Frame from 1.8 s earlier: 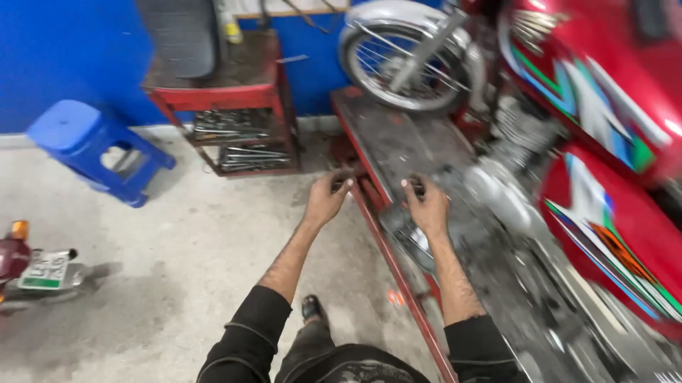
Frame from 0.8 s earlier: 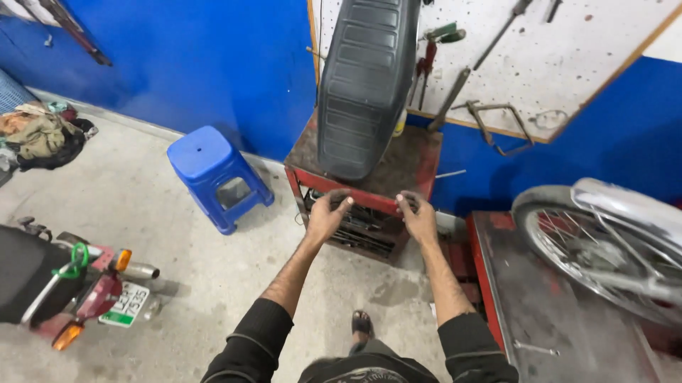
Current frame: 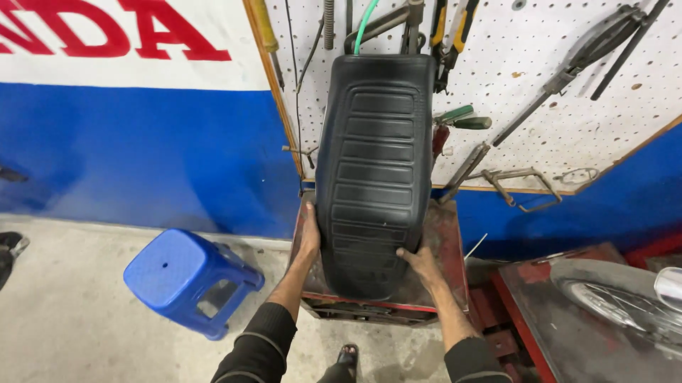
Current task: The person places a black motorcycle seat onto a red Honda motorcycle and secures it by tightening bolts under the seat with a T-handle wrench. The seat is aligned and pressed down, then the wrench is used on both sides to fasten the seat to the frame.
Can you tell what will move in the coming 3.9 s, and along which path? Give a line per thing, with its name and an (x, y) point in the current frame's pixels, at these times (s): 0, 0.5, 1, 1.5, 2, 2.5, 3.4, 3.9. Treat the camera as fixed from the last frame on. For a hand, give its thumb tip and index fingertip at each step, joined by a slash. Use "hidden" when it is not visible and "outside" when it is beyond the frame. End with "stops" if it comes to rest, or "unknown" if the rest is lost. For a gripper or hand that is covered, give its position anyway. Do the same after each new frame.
black motorcycle seat: (375, 172) (382, 187) (468, 288) outside hidden hidden hidden hidden
left hand: (309, 202)/(316, 209) (314, 219)/(328, 221) (385, 326)/(408, 332) outside unknown
right hand: (386, 243)/(405, 225) (399, 272)/(426, 241) outside outside unknown

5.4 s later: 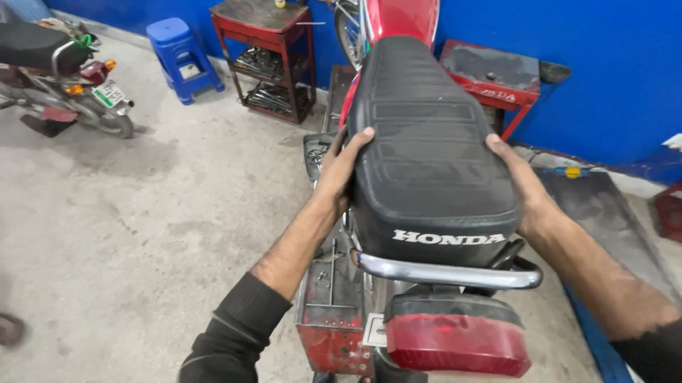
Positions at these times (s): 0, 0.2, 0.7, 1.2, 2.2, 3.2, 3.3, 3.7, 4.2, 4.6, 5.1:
black motorcycle seat: (428, 149) (432, 146) (428, 144) (421, 143) (423, 139) (425, 138) (426, 136) (436, 142) (423, 130) (428, 129) (418, 149)
left hand: (374, 128)/(348, 127) (378, 124)/(353, 123) (389, 134)/(357, 128) (379, 139)/(354, 135) (382, 129)/(352, 128) (379, 135)/(355, 129) (375, 133)/(354, 132) (385, 118)/(368, 122) (353, 120)/(366, 127) (357, 124)/(358, 119) (333, 172)/(342, 161)
right hand: (483, 129)/(481, 145) (487, 129)/(482, 148) (486, 138)/(475, 153) (482, 136)/(472, 148) (477, 121)/(469, 129) (485, 140)/(480, 134) (493, 136)/(480, 136) (537, 124)/(486, 135) (565, 136)/(498, 142) (509, 125)/(482, 137) (392, 177)/(399, 153)

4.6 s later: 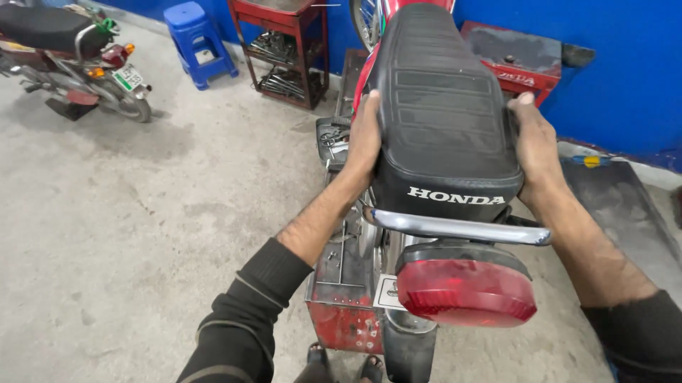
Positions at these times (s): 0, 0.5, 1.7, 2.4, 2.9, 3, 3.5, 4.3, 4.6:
black motorcycle seat: (442, 106) (439, 127) stops
left hand: (371, 92)/(372, 91) (346, 145)/(354, 136) (345, 154)/(361, 155) (350, 141)/(355, 142) (344, 155)/(365, 137) unknown
right hand: (525, 92)/(497, 107) (404, 139)/(412, 118) (321, 160)/(321, 139) (338, 150)/(340, 154) (332, 153)/(336, 151) (337, 160)/(339, 157) (341, 162)/(344, 157) (360, 171)/(368, 177) (369, 183)/(370, 180)

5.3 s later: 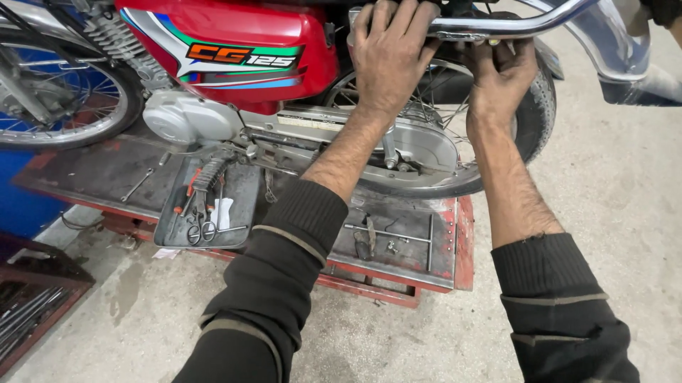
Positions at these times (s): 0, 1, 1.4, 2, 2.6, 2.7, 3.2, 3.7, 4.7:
left hand: (432, 36)/(432, 13) (446, 40)/(439, 7) outside outside outside outside outside outside/(234, 9) outside
right hand: (477, 35)/(498, 16) (467, 50)/(514, 24) outside outside outside (467, 3)/(464, 23) outside outside outside

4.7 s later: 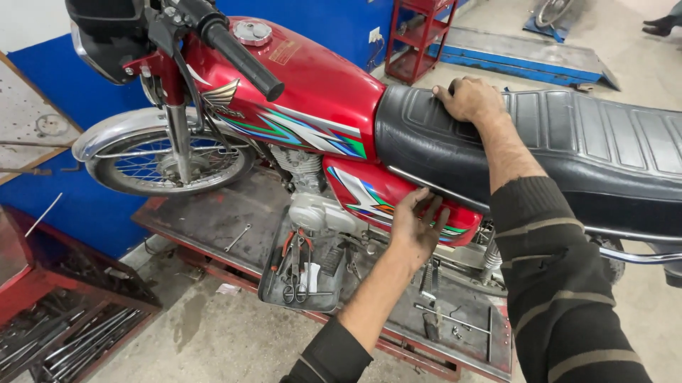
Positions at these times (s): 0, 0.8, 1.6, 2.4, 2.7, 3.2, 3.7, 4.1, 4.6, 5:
T-handle wrench: (458, 321) (458, 321) (458, 321) (458, 321) (458, 321) (458, 321) (458, 321) (458, 321) (457, 315) (484, 325)
left hand: (428, 188)/(426, 188) (559, 275)/(552, 263) (586, 242)/(576, 232) (574, 231)/(573, 226) (566, 289)/(565, 288) (455, 333)/(454, 329) (459, 325)/(451, 323) (457, 317)/(452, 320) (438, 318)/(437, 323) (429, 309)/(429, 315)
right hand: (437, 89)/(452, 94) (608, 283)/(605, 280) (630, 264)/(629, 254) (629, 261)/(626, 257) (590, 305)/(585, 304) (483, 337)/(485, 335) (470, 328)/(473, 324) (465, 326)/(467, 326) (486, 328)/(482, 321) (499, 350)/(504, 352)

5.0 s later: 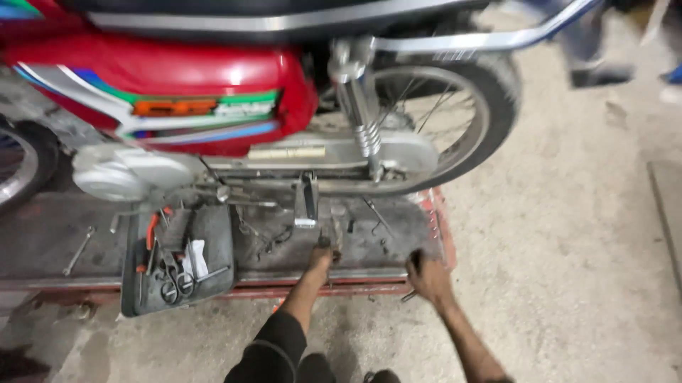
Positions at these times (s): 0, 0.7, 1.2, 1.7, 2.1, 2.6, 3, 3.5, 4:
T-handle wrench: (392, 236) (450, 358) outside (553, 264) (492, 180) (464, 139) (478, 143) (500, 153) (464, 133)
small metal bolt: hidden hidden (392, 184) (412, 104) (433, 16) hidden hidden hidden hidden
left hand: (336, 242)/(339, 249) (334, 225)/(334, 236) (395, 166)/(396, 174) (432, 30)/(409, 57) (502, 33)/(436, 16) (466, 4)/(398, 10) (484, 47)/(447, 79) (540, 135)/(542, 174) (511, 118)/(516, 157)
right hand: (405, 259)/(413, 258) outside outside outside/(597, 363) (598, 336)/(563, 268) (565, 245)/(538, 198) (591, 224)/(511, 217) outside (626, 361)/(611, 381)

